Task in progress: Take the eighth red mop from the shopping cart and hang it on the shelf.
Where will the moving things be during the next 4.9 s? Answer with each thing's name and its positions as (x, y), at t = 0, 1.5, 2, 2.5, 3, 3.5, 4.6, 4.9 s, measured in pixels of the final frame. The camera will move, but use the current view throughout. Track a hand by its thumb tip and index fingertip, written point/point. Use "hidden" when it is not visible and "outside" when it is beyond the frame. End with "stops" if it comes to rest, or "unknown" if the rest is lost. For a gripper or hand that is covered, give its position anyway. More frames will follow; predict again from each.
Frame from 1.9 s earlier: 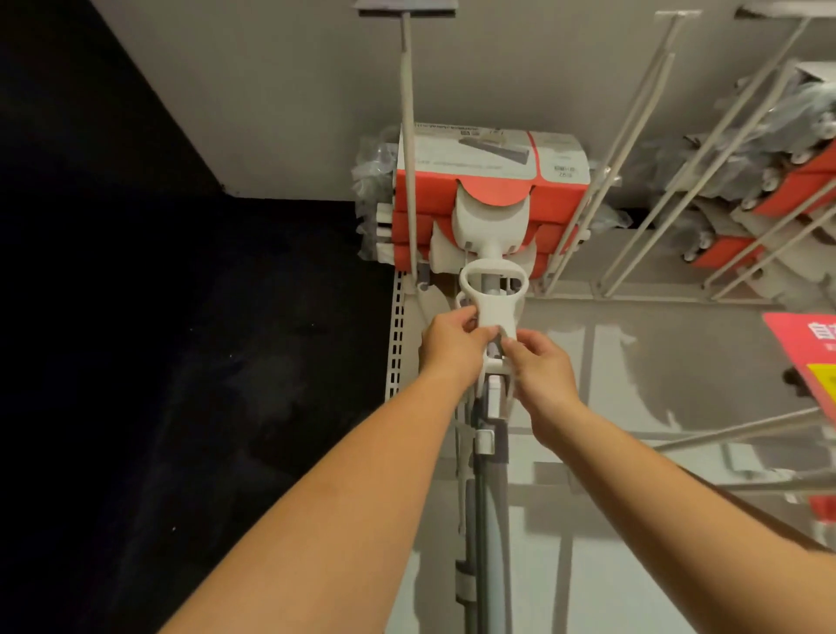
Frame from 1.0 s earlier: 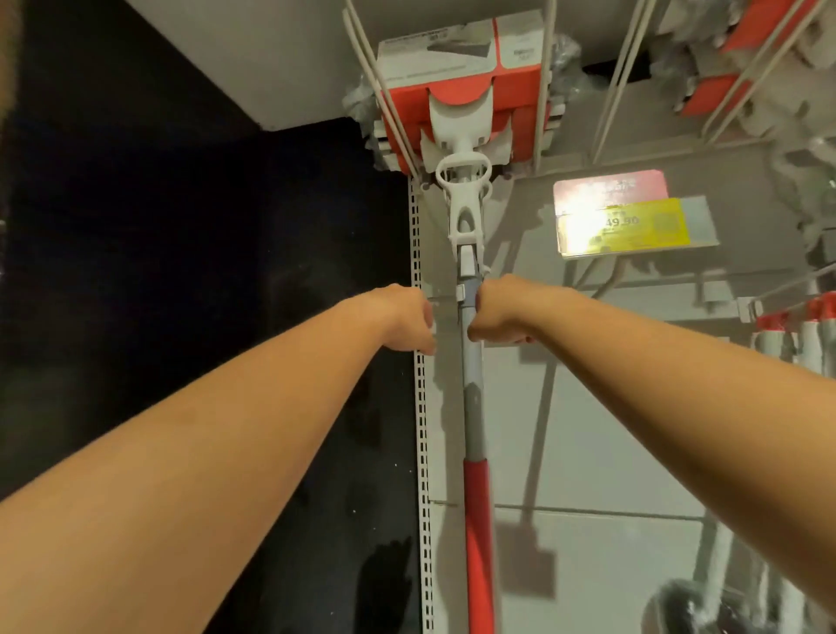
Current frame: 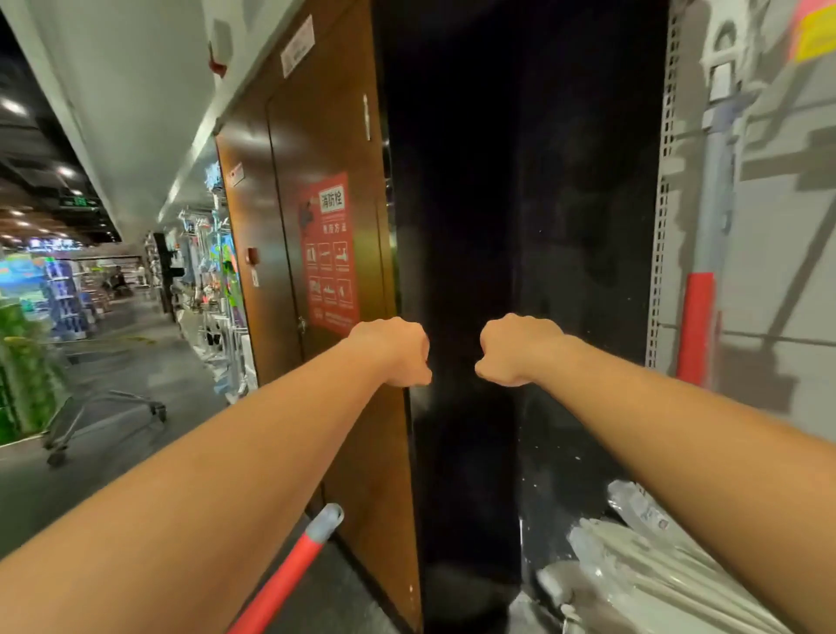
left hand: (431, 372)/(423, 362) outside outside outside outside outside outside outside
right hand: (490, 361)/(493, 364) outside outside outside outside outside outside outside

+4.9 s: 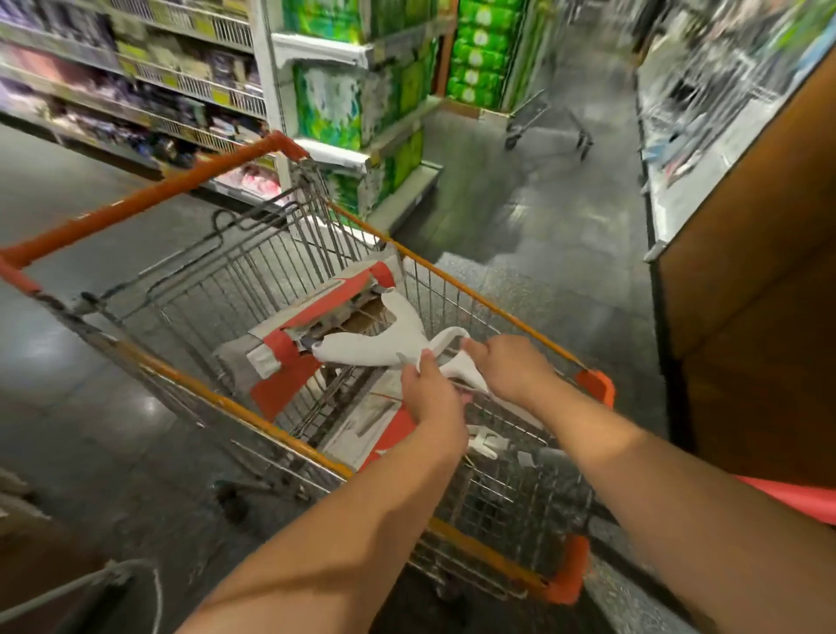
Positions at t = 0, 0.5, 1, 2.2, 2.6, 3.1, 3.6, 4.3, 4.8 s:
red sponge mop with Y-shaped neck: (522, 413) (652, 520) outside hidden hidden hidden hidden hidden hidden
left hand: (426, 355)/(429, 353) (518, 358)/(536, 359) outside unknown
right hand: (462, 338)/(489, 376) (578, 352)/(600, 417) outside unknown

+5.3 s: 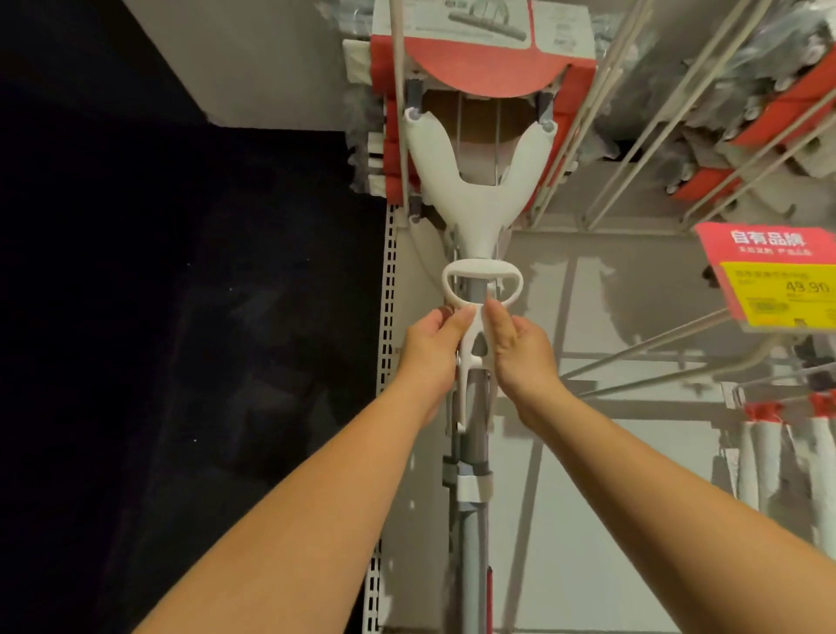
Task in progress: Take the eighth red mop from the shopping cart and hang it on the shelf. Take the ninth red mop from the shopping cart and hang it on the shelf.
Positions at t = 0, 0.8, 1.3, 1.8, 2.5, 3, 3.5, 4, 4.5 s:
red sponge mop with Y-shaped neck: (473, 490) (604, 587) hidden hidden hidden hidden hidden hidden hidden
left hand: (468, 308)/(482, 315) (480, 355)/(480, 324) outside unknown
right hand: (486, 293)/(471, 333) (503, 332)/(499, 343) outside unknown

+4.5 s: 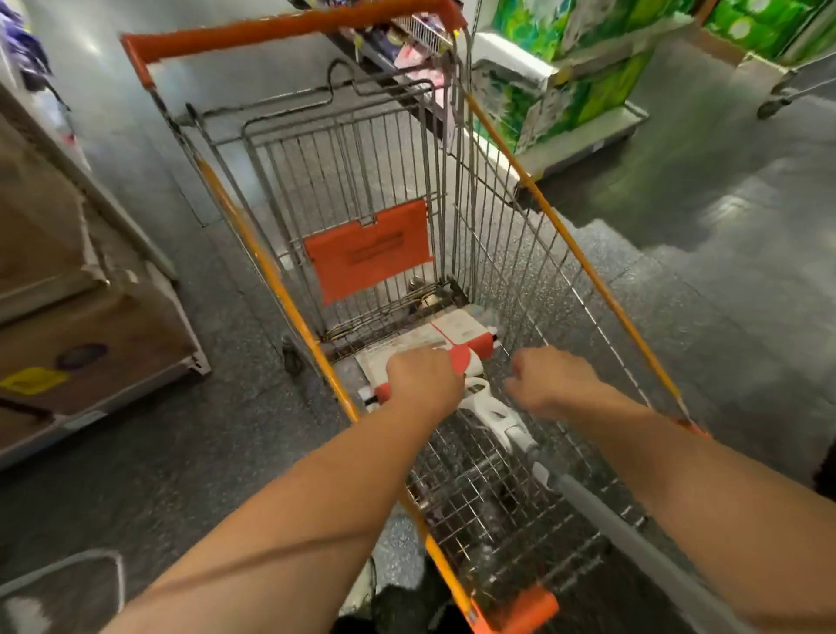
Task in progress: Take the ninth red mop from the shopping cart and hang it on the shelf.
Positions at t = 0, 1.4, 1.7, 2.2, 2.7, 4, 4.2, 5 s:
red sponge mop with grey handle: (588, 507) (582, 504) (574, 526) outside outside hidden hidden hidden
left hand: (451, 364)/(437, 364) (485, 401)/(495, 407) (480, 400)/(490, 412) (517, 440)/(527, 439) outside unknown
right hand: (506, 374)/(517, 370) (495, 383)/(505, 409) (496, 380)/(506, 405) (542, 413)/(554, 455) outside unknown

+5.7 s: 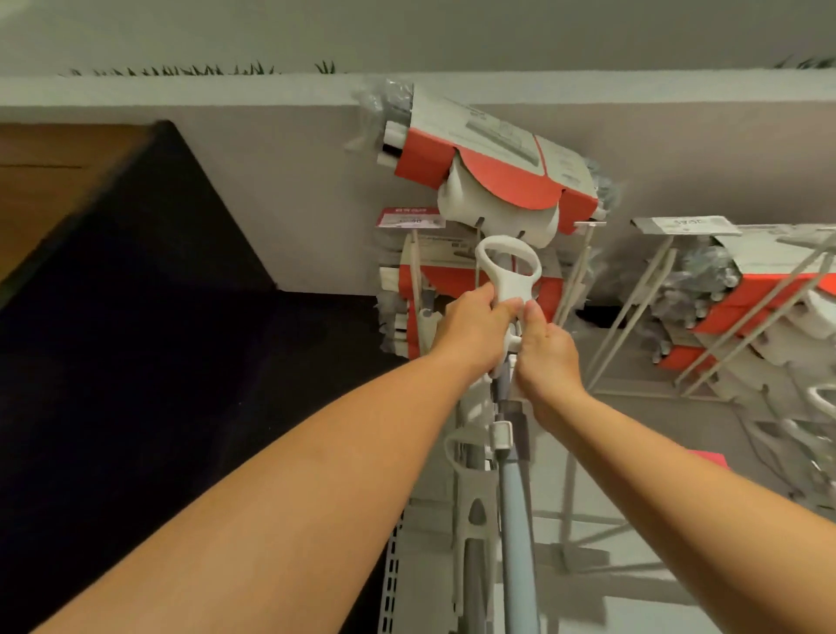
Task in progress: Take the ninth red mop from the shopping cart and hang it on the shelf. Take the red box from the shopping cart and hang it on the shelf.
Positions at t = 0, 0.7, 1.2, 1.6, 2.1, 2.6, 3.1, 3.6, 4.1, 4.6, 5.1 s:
red sponge mop with grey handle: (513, 484) (506, 552) (511, 557) (508, 605) (508, 605) (508, 605) hidden hidden hidden hidden hidden
left hand: (515, 295)/(517, 309) (503, 382)/(506, 384) (498, 420)/(501, 386) (507, 573)/(501, 536) outside unknown
right hand: (534, 296)/(504, 322) (515, 378)/(500, 416) (518, 401)/(513, 421) (550, 603)/(547, 601) outside unknown

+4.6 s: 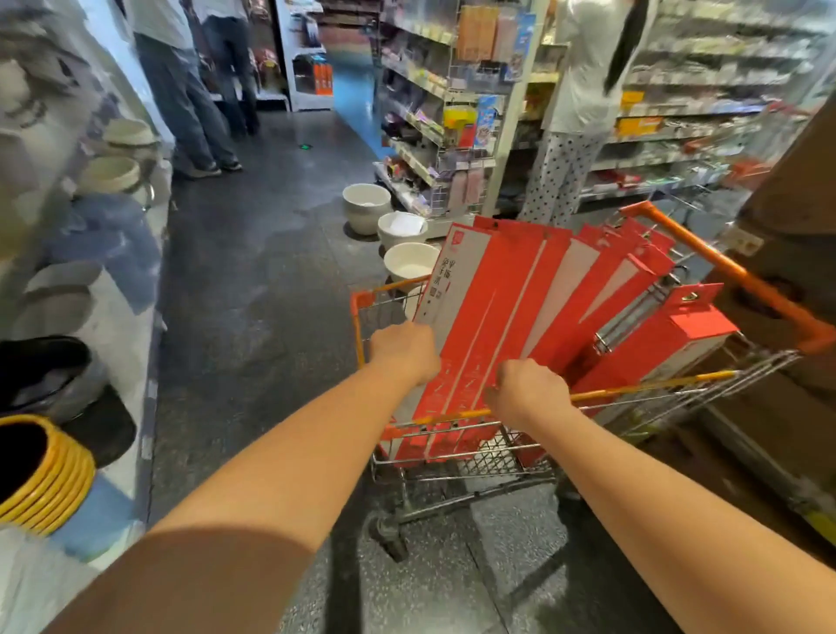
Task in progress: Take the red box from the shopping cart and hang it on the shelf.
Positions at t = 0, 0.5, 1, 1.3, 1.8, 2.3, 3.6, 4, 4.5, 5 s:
red and white flat mop box: (640, 366) (640, 366) (661, 366) (660, 368) (617, 366) (605, 348) (588, 256) (521, 321) outside hidden
left hand: (429, 353)/(420, 347) (616, 351)/(599, 336) (701, 355)/(654, 293) (692, 357)/(646, 290) (638, 328)/(607, 280) (665, 309)/(610, 287) (714, 211)/(629, 194) (726, 388)/(582, 341) unknown
right hand: (489, 381)/(504, 380) (658, 369)/(664, 378) (724, 357)/(745, 338) (692, 342)/(722, 320) (654, 330)/(684, 301) (651, 328)/(647, 295) (753, 196)/(697, 145) outside/(830, 51) unknown

